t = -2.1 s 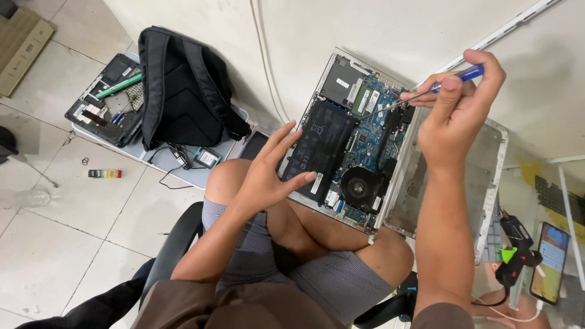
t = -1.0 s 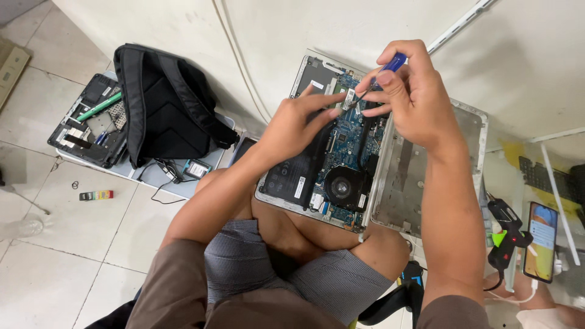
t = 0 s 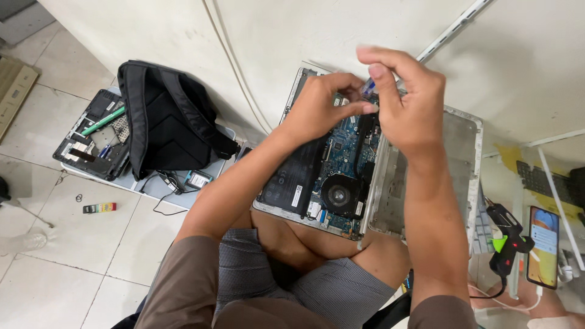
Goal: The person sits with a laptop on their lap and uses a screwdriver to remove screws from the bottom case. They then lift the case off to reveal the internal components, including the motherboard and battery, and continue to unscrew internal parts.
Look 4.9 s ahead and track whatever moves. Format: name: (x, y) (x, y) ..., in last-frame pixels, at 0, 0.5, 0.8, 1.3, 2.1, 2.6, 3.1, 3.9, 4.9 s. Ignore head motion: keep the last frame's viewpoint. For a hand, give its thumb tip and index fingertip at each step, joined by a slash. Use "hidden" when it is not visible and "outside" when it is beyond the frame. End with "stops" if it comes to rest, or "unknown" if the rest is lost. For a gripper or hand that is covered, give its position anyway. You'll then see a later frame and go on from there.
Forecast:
blue-handled screwdriver: (367, 89) (368, 83) (377, 85) (402, 98) (531, 164) (443, 173) (390, 151) (366, 127) (371, 126)
left hand: (373, 110)/(360, 101) (368, 104)/(359, 106) (349, 138)/(348, 110) (336, 134)/(330, 128) (403, 201)/(405, 198) (306, 156)/(297, 119) (290, 180)/(269, 144) (315, 162)/(316, 128) (361, 141)/(360, 133)
right hand: (372, 63)/(366, 54) (378, 73)/(366, 48) (379, 77)/(377, 60) (425, 84)/(417, 67) outside (491, 174)/(495, 158) (413, 146)/(418, 137) (359, 131)/(359, 122) (371, 129)/(366, 79)

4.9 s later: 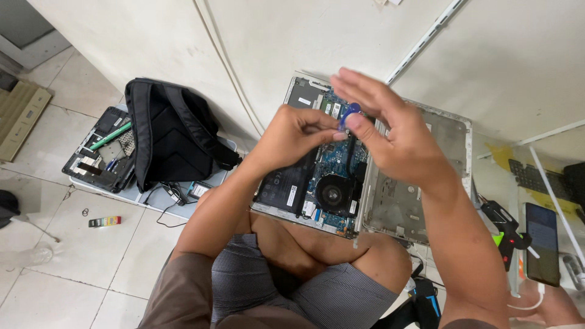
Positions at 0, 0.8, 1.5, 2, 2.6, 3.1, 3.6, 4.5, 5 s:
blue-handled screwdriver: (346, 119) (359, 128) (402, 141) (454, 174) (511, 232) (410, 156) (338, 98) (311, 93) (300, 84)
left hand: (344, 138)/(344, 131) (335, 162)/(333, 141) (323, 169)/(322, 158) (368, 187)/(362, 181) (381, 195)/(398, 172) (287, 160)/(271, 126) (285, 166)/(275, 131) (280, 176)/(267, 135) (278, 175)/(267, 133)
right hand: (345, 120)/(341, 77) (366, 124)/(354, 109) (436, 135)/(420, 115) (521, 178)/(508, 160) outside/(575, 245) (450, 156)/(469, 136) (365, 88)/(378, 64) (331, 76)/(337, 59) (309, 68)/(314, 50)

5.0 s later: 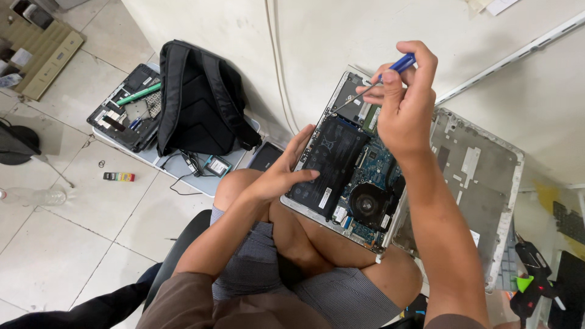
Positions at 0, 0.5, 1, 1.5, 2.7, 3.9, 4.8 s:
blue-handled screwdriver: (373, 85) (365, 86) (371, 83) (373, 83) (364, 79) (373, 64) (566, 145)
left hand: (316, 173)/(312, 127) (306, 155)/(315, 130) (307, 155)/(317, 132) (307, 155)/(316, 131) (361, 91)/(346, 96) (347, 117)/(346, 83) (402, 189)/(395, 178)
right hand: (391, 70)/(398, 49) (382, 70)/(384, 52) (387, 68)/(390, 49) (389, 67)/(391, 48) (368, 55)/(384, 55) (384, 55)/(377, 39) outside

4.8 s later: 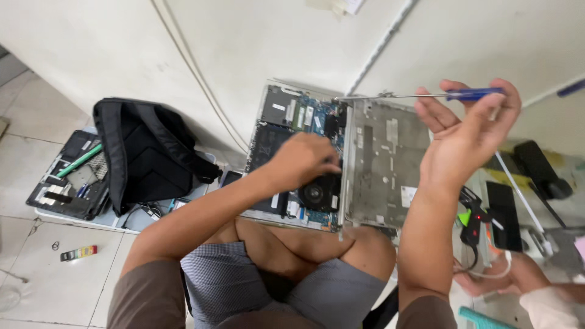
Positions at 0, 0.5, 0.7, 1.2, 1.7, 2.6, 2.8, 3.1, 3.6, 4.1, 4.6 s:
blue-handled screwdriver: (425, 96) (466, 120) (468, 119) (361, 143) (334, 232) (287, 207) (292, 207) (292, 214) (292, 213) (325, 148) (337, 148)
black laptop battery: (270, 155) (270, 155) (270, 155) (270, 155) (270, 155) (270, 155) (270, 155) (270, 155) (275, 167) (275, 169) (272, 156)
left hand: (339, 170)/(331, 163) (370, 190)/(368, 192) (358, 171)/(363, 162) (268, 215)/(249, 147) (265, 139)/(255, 122) (266, 126)/(266, 125) (267, 132)/(269, 129) (269, 129)/(270, 126) (277, 121)/(275, 121) (274, 125)/(280, 114) (271, 112)/(276, 100)
right hand: (491, 95)/(489, 85) (528, 127)/(536, 114) (530, 127)/(532, 115) (386, 120)/(392, 111) (316, 234)/(315, 210) (272, 215)/(268, 184) (273, 215)/(265, 185) (269, 215)/(257, 193) (271, 216)/(265, 188) (306, 148)/(307, 140) (322, 148)/(323, 142)

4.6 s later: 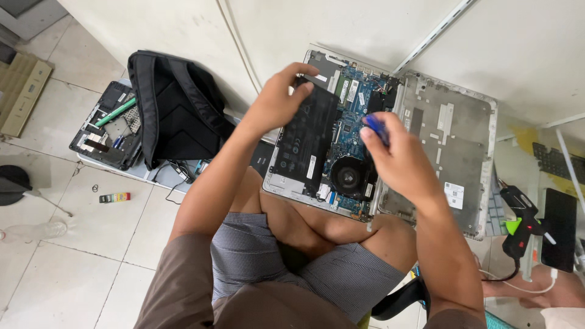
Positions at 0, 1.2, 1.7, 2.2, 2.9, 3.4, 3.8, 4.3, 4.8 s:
blue-handled screwdriver: (380, 134) (495, 202) (450, 194) (434, 196) (475, 222) (468, 195) (404, 165) (416, 181) (411, 255)
black laptop battery: (306, 135) (458, 180) (421, 171) (414, 173) stops
left hand: (310, 85)/(317, 71) (302, 127)/(298, 101) (295, 129)/(290, 108) (296, 140)/(295, 125) (290, 144)/(278, 115) (286, 142)/(278, 114) stops
right hand: (364, 132)/(365, 125) (477, 200)/(474, 205) (432, 189)/(444, 186) (420, 188)/(440, 190) (471, 229)/(464, 206) (502, 192)/(533, 179) (427, 160)/(460, 143) (450, 175)/(490, 159) (394, 238)/(389, 226)

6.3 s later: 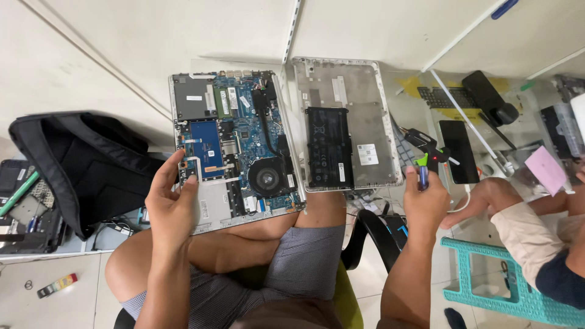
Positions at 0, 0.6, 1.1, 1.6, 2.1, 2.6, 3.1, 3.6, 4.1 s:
blue-handled screwdriver: (423, 181) (437, 179) (449, 174) (446, 174) (429, 184) (426, 177) (436, 171) (417, 165) (425, 166)
left hand: (190, 178)/(177, 153) (190, 180)/(185, 158) (192, 179)/(193, 158) (192, 179)/(194, 161) (193, 178)/(195, 163) (194, 178)/(196, 164) (193, 177)/(193, 162) stops
right hand: (409, 171)/(417, 175) (422, 176)/(440, 176) (435, 164)/(448, 163) (437, 158)/(446, 172) (415, 169)/(431, 187) (411, 162)/(428, 165) (421, 160)/(438, 156) (401, 160)/(412, 152) (406, 170)/(429, 159)

